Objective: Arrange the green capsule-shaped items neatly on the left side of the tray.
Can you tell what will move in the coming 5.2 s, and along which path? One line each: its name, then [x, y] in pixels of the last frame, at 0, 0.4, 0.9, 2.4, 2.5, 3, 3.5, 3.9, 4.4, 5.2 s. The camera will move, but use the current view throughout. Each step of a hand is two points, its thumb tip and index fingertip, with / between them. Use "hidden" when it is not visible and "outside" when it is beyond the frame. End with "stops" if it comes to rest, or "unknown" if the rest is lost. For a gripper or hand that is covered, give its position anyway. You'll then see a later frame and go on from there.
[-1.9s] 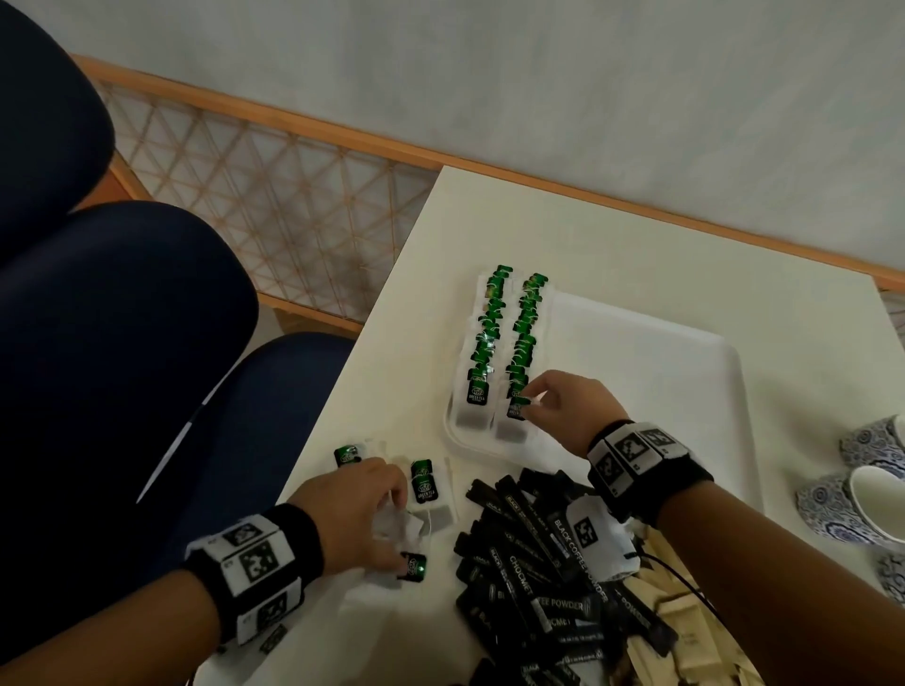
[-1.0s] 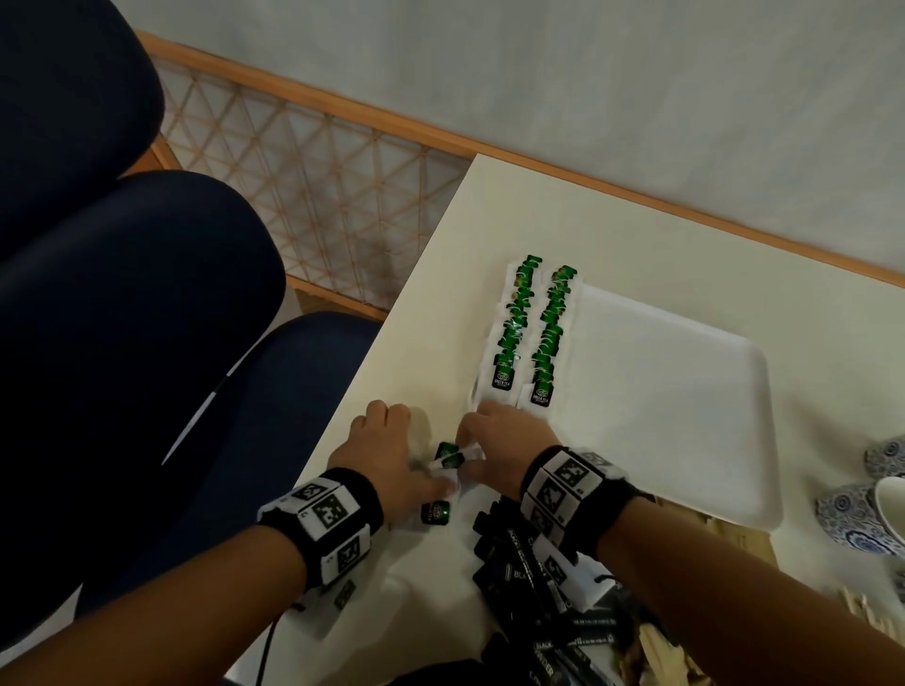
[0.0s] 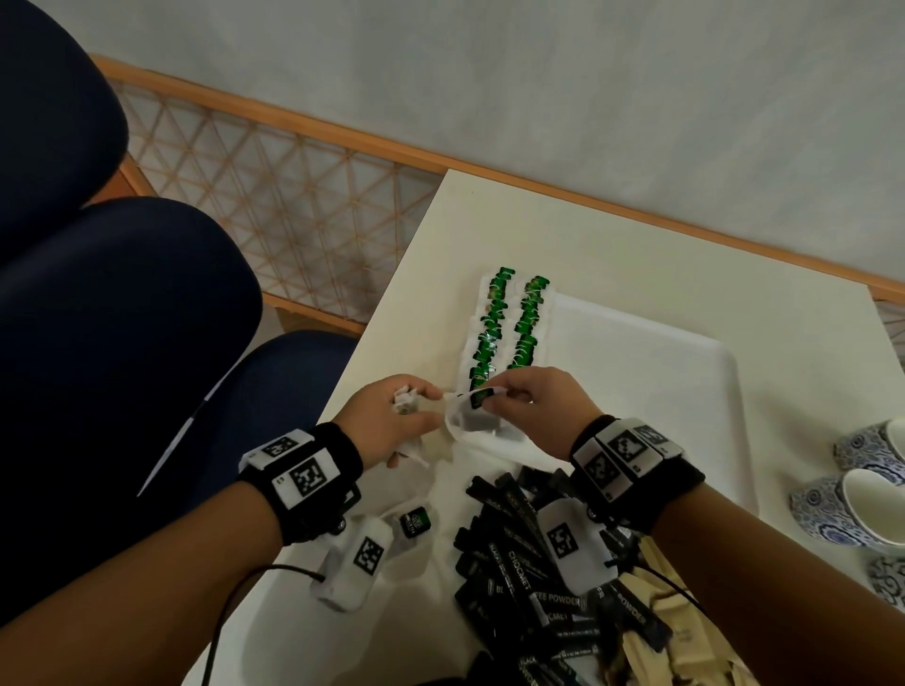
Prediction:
white sachet with green tag: [478, 406] [514, 411] [516, 418] hidden hidden hidden hidden hidden hidden hidden
white sachet with green tag: [410, 403] [468, 411] [473, 407] hidden hidden [473, 401] [473, 401] [473, 401] hidden hidden
white sachet with green tag: [410, 525] [410, 525] [410, 525] [410, 525] [410, 525] [410, 525] [414, 521] [432, 459] [473, 403] [476, 405]
white sachet with green tag: hidden hidden [444, 397] [481, 386] [478, 392] [507, 427] [511, 420] hidden hidden hidden
left hand: [442, 414]/[441, 400] [462, 411]/[450, 419] [472, 414]/[457, 395] [479, 398]/[473, 394] [475, 407]/[467, 402] [436, 392]/[442, 384] [415, 538]/[417, 492] [444, 473]/[424, 464] [475, 419]/[468, 401] [416, 392]/[424, 368]
right hand: [488, 394]/[480, 399] [521, 402]/[511, 400] [511, 426]/[528, 401] [495, 389]/[494, 388] [487, 394]/[489, 387] [506, 422]/[501, 419] [508, 403]/[511, 387] [480, 410]/[473, 397] [484, 410]/[471, 382] [480, 395]/[474, 389]

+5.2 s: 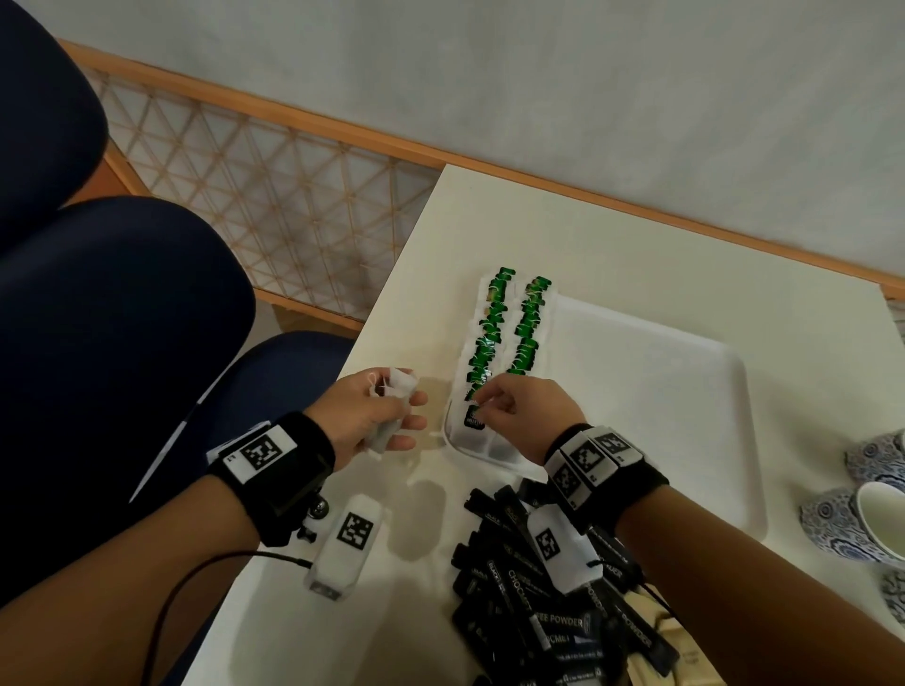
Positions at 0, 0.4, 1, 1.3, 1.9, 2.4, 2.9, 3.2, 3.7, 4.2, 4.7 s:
white sachet with green tag: [397, 388] [450, 409] [492, 412] [495, 423] [507, 432] [513, 427] [521, 441] [520, 439] [515, 432] stops
white sachet with green tag: hidden hidden hidden [456, 397] [456, 411] [477, 418] [482, 437] [489, 437] [479, 416] [481, 415] hidden
white sachet with green tag: hidden hidden hidden hidden hidden hidden hidden hidden hidden [443, 409] [466, 412]
left hand: [412, 403]/[420, 378] [477, 439]/[482, 392] [479, 415]/[480, 410] [482, 412]/[487, 406] [463, 417]/[465, 400] [468, 441]/[465, 419] [505, 453]/[491, 456] [505, 446]/[488, 444] [458, 406]/[469, 406] [437, 435]/[468, 397] [495, 452]/[495, 394]
right hand: [479, 405]/[472, 399] [459, 408]/[464, 402] [491, 388]/[486, 399] [498, 398]/[485, 399] [512, 417]/[505, 411] [523, 422]/[518, 413] [529, 430]/[532, 420] [497, 456]/[523, 425] [501, 455]/[524, 414] [493, 439]/[525, 397] [475, 409]/[481, 414]

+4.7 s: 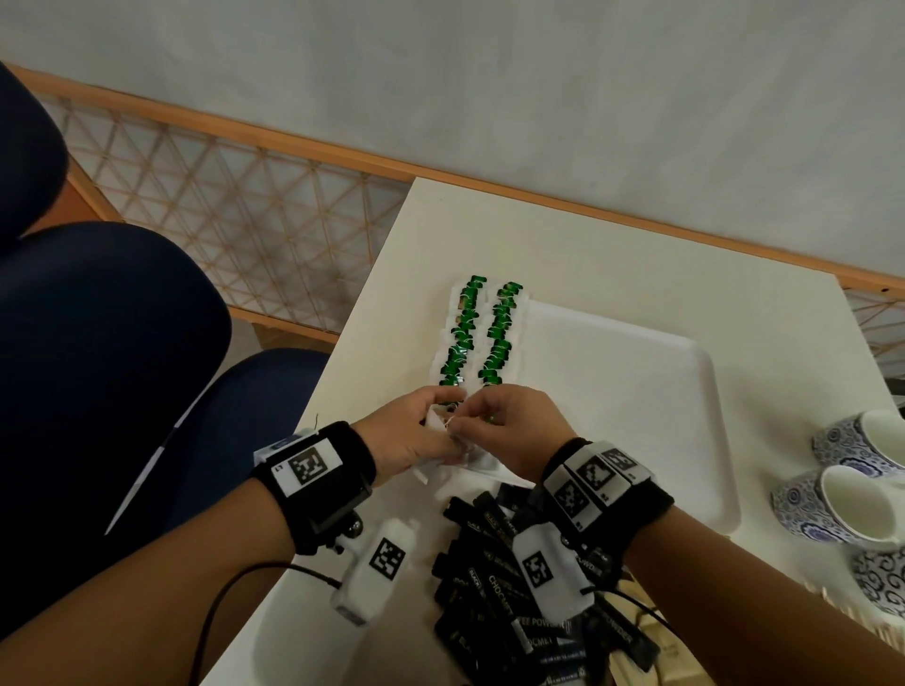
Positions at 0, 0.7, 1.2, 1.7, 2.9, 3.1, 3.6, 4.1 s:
white sachet with green tag: [440, 420] [459, 419] [458, 416] [448, 434] hidden hidden hidden hidden
white sachet with green tag: hidden hidden hidden hidden [410, 440] [419, 449] [469, 426] [489, 424]
left hand: [469, 458]/[469, 401] [459, 405]/[453, 433] [448, 423]/[446, 416] [463, 457]/[429, 432] [398, 333]/[450, 385] [415, 339]/[468, 392] [458, 422]/[464, 422] [477, 417]/[479, 412]
right hand: [448, 417]/[455, 421] [474, 419]/[472, 406] [470, 416]/[462, 408] [455, 427]/[449, 419] [426, 435]/[429, 412] [429, 431]/[438, 434] [490, 410]/[482, 402] [506, 396]/[492, 388]

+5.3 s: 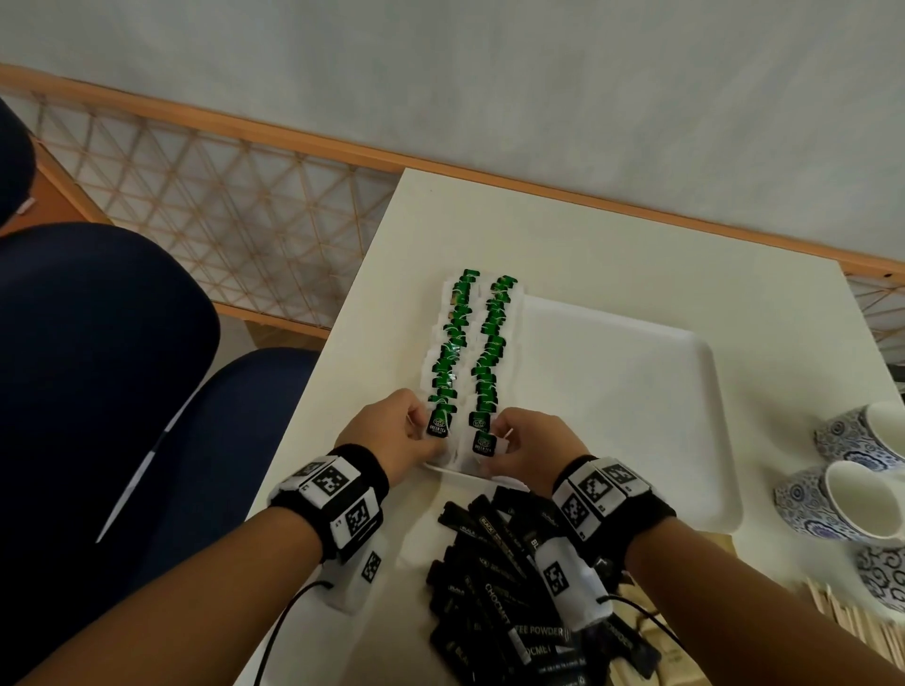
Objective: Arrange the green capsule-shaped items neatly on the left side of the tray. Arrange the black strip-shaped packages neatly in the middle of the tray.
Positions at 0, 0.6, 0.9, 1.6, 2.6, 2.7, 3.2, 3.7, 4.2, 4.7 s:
bunch of black coffee stick packets: [498, 577] [498, 577] [498, 577] [498, 577] [498, 577] [528, 557] [496, 544] [483, 524] [480, 522] [520, 484]
left hand: [451, 441]/[425, 425] [445, 455]/[416, 431] [437, 410]/[409, 349] [445, 397]/[416, 337] outside/[579, 552] outside/[569, 538] outside/[472, 529] [511, 665]/[476, 509] [491, 587]/[492, 534] [462, 505]/[446, 495]
right hand: [473, 467]/[489, 439] [469, 465]/[496, 428] [495, 444]/[507, 380] [543, 419]/[526, 382] [600, 651]/[605, 583] [600, 631]/[603, 580] [633, 579]/[635, 591] [515, 647]/[546, 507] [511, 609]/[505, 516] [549, 554]/[540, 509]

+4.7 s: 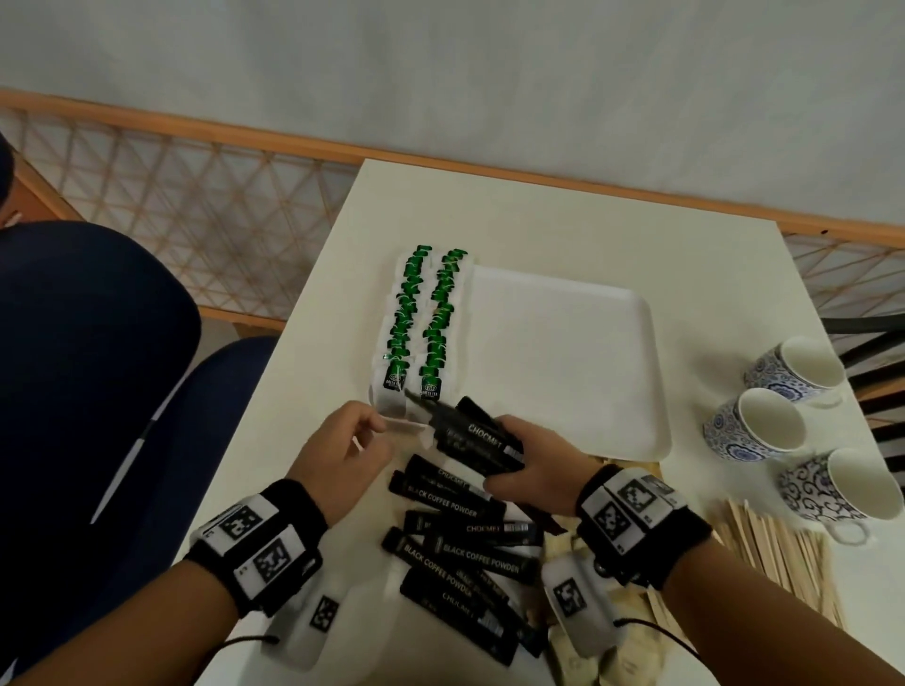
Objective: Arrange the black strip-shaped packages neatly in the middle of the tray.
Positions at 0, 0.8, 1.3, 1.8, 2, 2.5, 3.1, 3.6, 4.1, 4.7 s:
bunch of black coffee stick packets: [478, 440] [455, 389] [432, 393] [417, 345] [424, 340] [443, 340] [437, 330] [426, 330] [453, 346] [441, 341]
black coffee stick packet: hidden hidden [523, 316] [495, 278] [497, 276] [503, 271] stops
black coffee stick packet: hidden hidden hidden hidden hidden [466, 285] [506, 291] [491, 293] [510, 274] [495, 286]
left hand: [399, 437]/[388, 431] [491, 376]/[493, 394] [475, 352]/[463, 363] [451, 301]/[448, 303] [460, 298]/[455, 295] [482, 302]/[477, 294] [475, 292]/[467, 283] [462, 289]/[451, 281] [488, 305]/[478, 300] [474, 299]/[463, 297]
right hand: [483, 479]/[477, 443] [483, 421]/[485, 404] [536, 319]/[523, 314] [510, 270]/[502, 274] [511, 269]/[506, 267] [471, 271]/[469, 285] [509, 281]/[498, 277] [513, 294]/[509, 292] [511, 268]/[510, 266] [499, 276]/[492, 276]

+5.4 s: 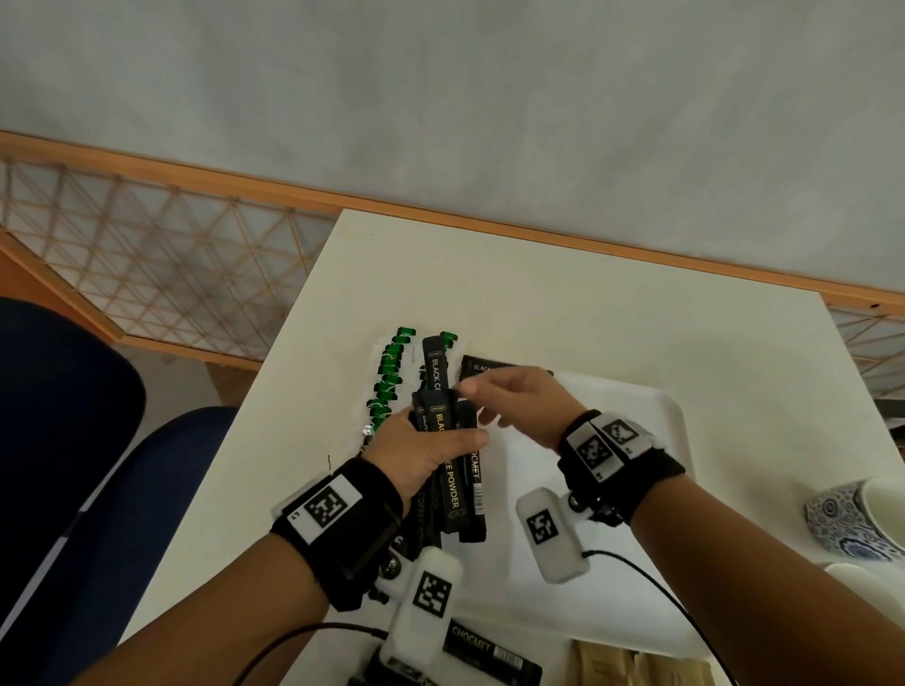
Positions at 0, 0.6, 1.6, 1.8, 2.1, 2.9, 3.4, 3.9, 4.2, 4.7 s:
bunch of black coffee stick packets: [444, 446] [439, 455] [415, 438] [411, 436] [433, 441] [419, 437] [420, 438] [424, 441] [429, 445] [417, 440]
black coffee stick packet: hidden [503, 393] [507, 400] [509, 386] [535, 386] [506, 400] stops
black coffee stick packet: hidden hidden hidden hidden hidden hidden [460, 443] [484, 419] [489, 409] [499, 408]
left hand: [488, 437]/[478, 416] [482, 441]/[474, 430] [444, 419]/[449, 401] [445, 422]/[444, 418] [474, 424]/[467, 413] [453, 421]/[448, 418] [461, 420]/[453, 417] [456, 414]/[460, 406] [457, 411]/[457, 401] [449, 421]/[446, 408]
right hand: [459, 382]/[453, 391] [526, 367]/[519, 368] [523, 396]/[514, 391] [523, 388]/[513, 377] [514, 396]/[504, 382] [526, 395]/[515, 394] [519, 390]/[512, 386] [486, 406]/[468, 437] [508, 411]/[487, 402] [511, 402]/[502, 398]

